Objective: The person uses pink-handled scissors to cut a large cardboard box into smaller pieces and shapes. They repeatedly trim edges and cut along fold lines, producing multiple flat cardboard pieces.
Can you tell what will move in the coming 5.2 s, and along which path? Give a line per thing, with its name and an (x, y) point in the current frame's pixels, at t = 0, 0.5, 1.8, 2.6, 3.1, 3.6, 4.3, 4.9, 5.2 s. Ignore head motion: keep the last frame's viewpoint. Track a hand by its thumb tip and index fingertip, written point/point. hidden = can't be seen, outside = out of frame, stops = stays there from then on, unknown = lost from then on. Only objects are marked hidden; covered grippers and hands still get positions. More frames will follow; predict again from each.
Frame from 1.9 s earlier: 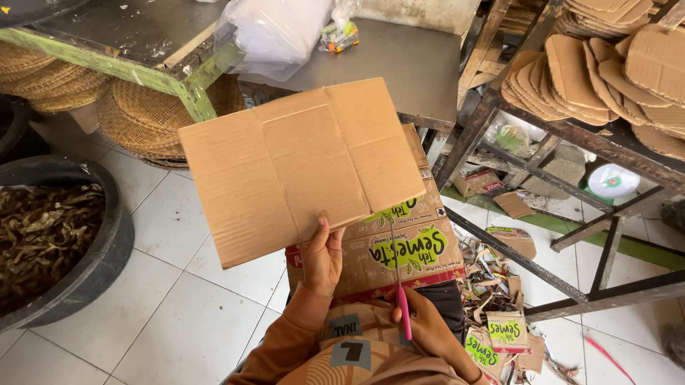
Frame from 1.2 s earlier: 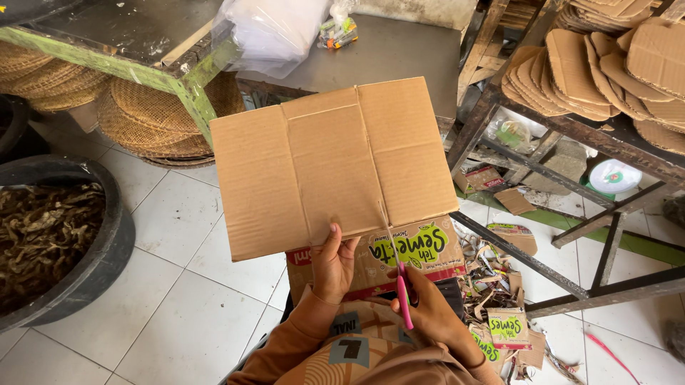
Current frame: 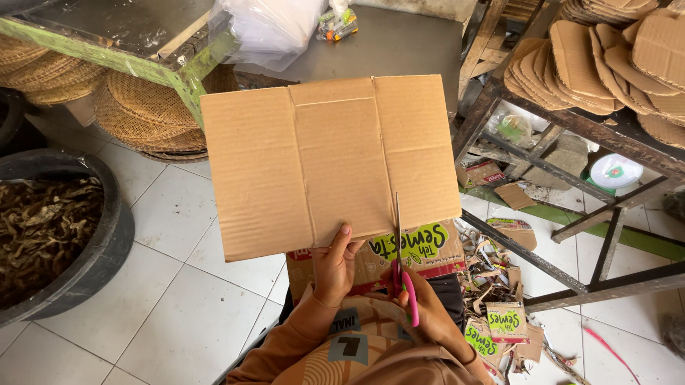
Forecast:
pink-handled scissors: (399, 260) (399, 260) (412, 257) (421, 251) (426, 239) (430, 233) (431, 234) (400, 259) (418, 278)
plain brown cardboard sheet: (332, 167) (330, 168) (364, 171) (383, 173) (388, 176) (397, 178) (405, 174) (368, 176) (264, 149)
left hand: (346, 227)/(345, 220) (345, 226)/(345, 220) (361, 235)/(364, 225) (368, 241)/(374, 235) (370, 245)/(378, 239) (373, 244)/(378, 233) (375, 241)/(380, 227) (351, 228)/(360, 225) (301, 208)/(303, 198)
right hand: (397, 291)/(388, 271) (396, 289)/(389, 287) (405, 272)/(403, 286) (410, 259)/(405, 274) (415, 243)/(411, 255) (426, 242)/(416, 236) (424, 241)/(416, 234) (409, 254)/(379, 262) (439, 299)/(406, 299)

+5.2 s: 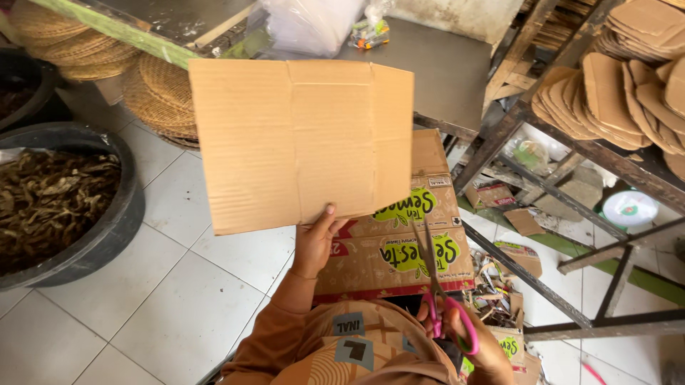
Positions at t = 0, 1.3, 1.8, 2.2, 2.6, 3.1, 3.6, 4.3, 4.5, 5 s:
pink-handled scissors: (437, 291) (461, 245) (468, 235) (467, 234) (457, 236) (448, 206) (412, 172) (468, 201) (488, 205) (412, 280)
plain brown cardboard sheet: (302, 144) (401, 186) (408, 187) (408, 188) (403, 191) (385, 189) (348, 183) (385, 173) (405, 175) (345, 135)
narrow cardboard panel: hidden hidden hidden hidden hidden hidden (443, 182) (439, 196) (438, 202) (434, 219)
left hand: (330, 206)/(332, 197) (390, 250)/(399, 245) (397, 256)/(403, 254) (397, 257)/(403, 254) (391, 253)/(398, 250) (383, 247)/(389, 242) (367, 231)/(373, 223) (335, 223)/(349, 214) (357, 234)/(362, 222) (337, 214)/(331, 197)
right hand: (458, 315)/(421, 311) (468, 256)/(433, 240) (474, 249)/(455, 234) (475, 248)/(453, 226) (461, 232)/(446, 244) (447, 198)/(431, 214) (413, 172)/(398, 186) (437, 222)/(443, 213) (458, 217)/(464, 215) (416, 307)/(398, 297)

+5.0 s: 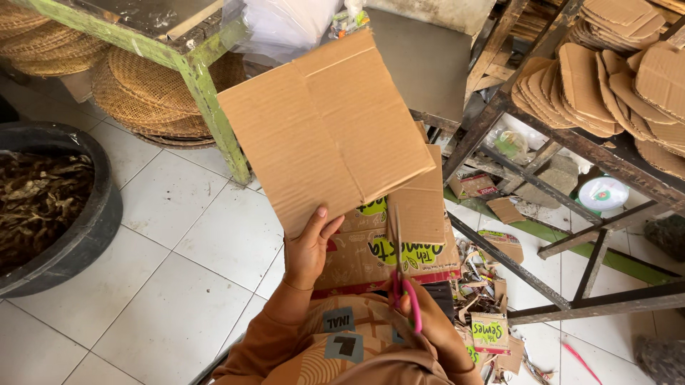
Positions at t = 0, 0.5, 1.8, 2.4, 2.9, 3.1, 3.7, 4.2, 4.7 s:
pink-handled scissors: (399, 273) (394, 260) (403, 246) (410, 238) (425, 246) (405, 250) (418, 281) (407, 276) (405, 257)
plain brown cardboard sheet: (325, 130) (358, 137) (385, 148) (407, 161) (419, 179) (402, 192) (316, 129) (387, 189) (388, 182)
left hand: (321, 211)/(314, 194) (345, 226)/(348, 213) (357, 234)/(361, 220) (363, 240)/(370, 226) (299, 202)/(336, 194) (326, 194)/(335, 192) (250, 163)/(252, 163) (301, 175)/(301, 178) (307, 189)/(309, 189)
right hand: (405, 299)/(387, 290) (403, 286)/(384, 278) (395, 264)/(395, 274) (399, 249)/(392, 260) (420, 258)/(421, 265) (401, 265)/(405, 273) (435, 309)/(404, 307) (428, 292)/(405, 302) (413, 277)/(402, 285)

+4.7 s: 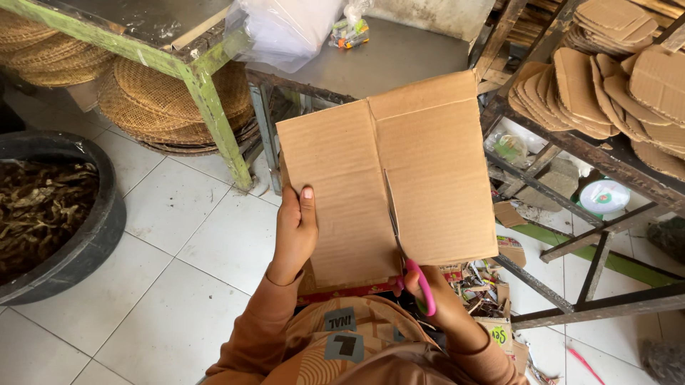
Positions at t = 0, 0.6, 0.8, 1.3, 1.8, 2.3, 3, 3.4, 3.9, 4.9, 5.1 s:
pink-handled scissors: (405, 257) (401, 256) (400, 250) (417, 284) (413, 263) (417, 255) (419, 270) (412, 260) (390, 252) (394, 233) (409, 243)
plain brown cardboard sheet: (387, 182) (390, 196) (393, 195) (320, 137) (391, 212) (415, 218) (410, 230) (409, 233) (355, 254) (354, 256) (363, 255)
creased cardboard panel: hidden hidden hidden hidden hidden hidden hidden hidden (425, 231) (436, 216) (436, 216)
left hand: (308, 189)/(310, 190) (316, 199)/(312, 206) (318, 197)/(311, 209) (261, 153)/(259, 160) (329, 196)/(330, 189) (343, 194)/(333, 180) (376, 155)/(353, 179) (371, 162)/(350, 182) (366, 180)/(347, 194) (363, 178)/(344, 195) (376, 178)/(359, 188)
right hand: (412, 275)/(401, 284) (398, 265)/(394, 281) (400, 262)/(397, 260) (432, 297)/(400, 301) (437, 284)/(404, 288) (422, 276)/(416, 281) (421, 294)/(414, 277) (405, 278)/(407, 287) (385, 255)/(386, 278) (385, 241)/(387, 261) (386, 267)/(393, 265)

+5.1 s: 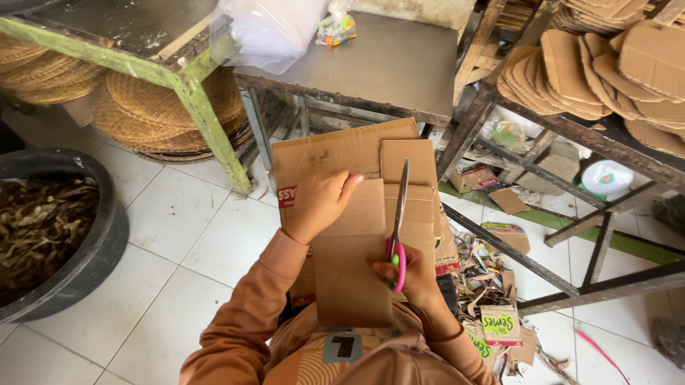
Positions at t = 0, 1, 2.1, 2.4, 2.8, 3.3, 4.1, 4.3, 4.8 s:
pink-handled scissors: (397, 237) (513, 270) (493, 262) (472, 263) (480, 259) (490, 273) (458, 268) (447, 277) (453, 275)
plain brown cardboard sheet: (351, 252) (457, 248) (433, 232) (424, 223) (435, 234) (424, 228) (401, 182) (381, 194) (386, 198)
left hand: (358, 175)/(342, 186) (417, 256)/(416, 245) (395, 245)/(390, 236) (384, 229)/(382, 227) (392, 237)/(385, 226) (378, 222)/(377, 206) (434, 230)/(434, 236) (441, 231)/(442, 231) (446, 239)/(445, 245)
right hand: (376, 263)/(383, 261) (472, 277)/(479, 281) (461, 271)/(461, 276) (457, 280)/(450, 261) (470, 272)/(454, 266) (489, 299)/(465, 284) (441, 291)/(435, 286) (442, 297)/(425, 283) (445, 294)/(431, 286)

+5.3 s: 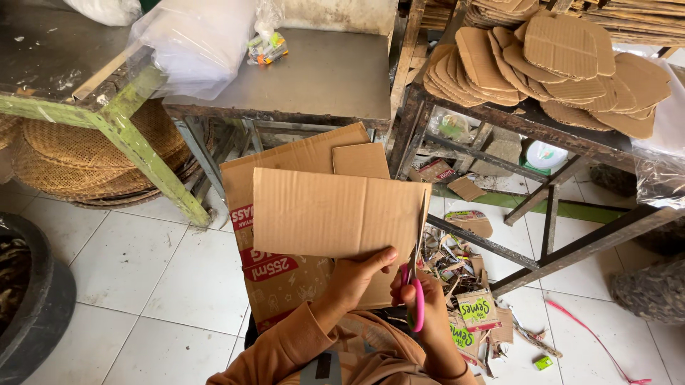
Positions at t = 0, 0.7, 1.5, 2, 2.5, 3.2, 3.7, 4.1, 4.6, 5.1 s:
pink-handled scissors: (413, 271) (425, 271) (427, 278) (410, 271) (412, 276) (416, 284) (414, 280) (433, 265) (398, 280) (393, 284)
plain brown cardboard sheet: (338, 215) (328, 203) (337, 206) (326, 211) (323, 218) (333, 220) (333, 209) (355, 230) (344, 258) (347, 261)
left hand: (394, 255)/(393, 256) (370, 270)/(368, 259) (362, 279)/(364, 249) (373, 259)/(374, 260) (374, 271)/(372, 265) (370, 289)/(371, 262) (353, 285)/(357, 253) (355, 291)/(357, 269) (304, 226)/(312, 228) (314, 228)/(315, 222)
right hand: (414, 291)/(397, 283) (419, 297)/(413, 269) (418, 302)/(414, 283) (396, 299)/(397, 269) (393, 290)/(403, 289) (398, 305)/(403, 291) (399, 297)/(403, 299) (401, 285)/(403, 278) (384, 295)/(386, 272) (377, 305)/(381, 296)

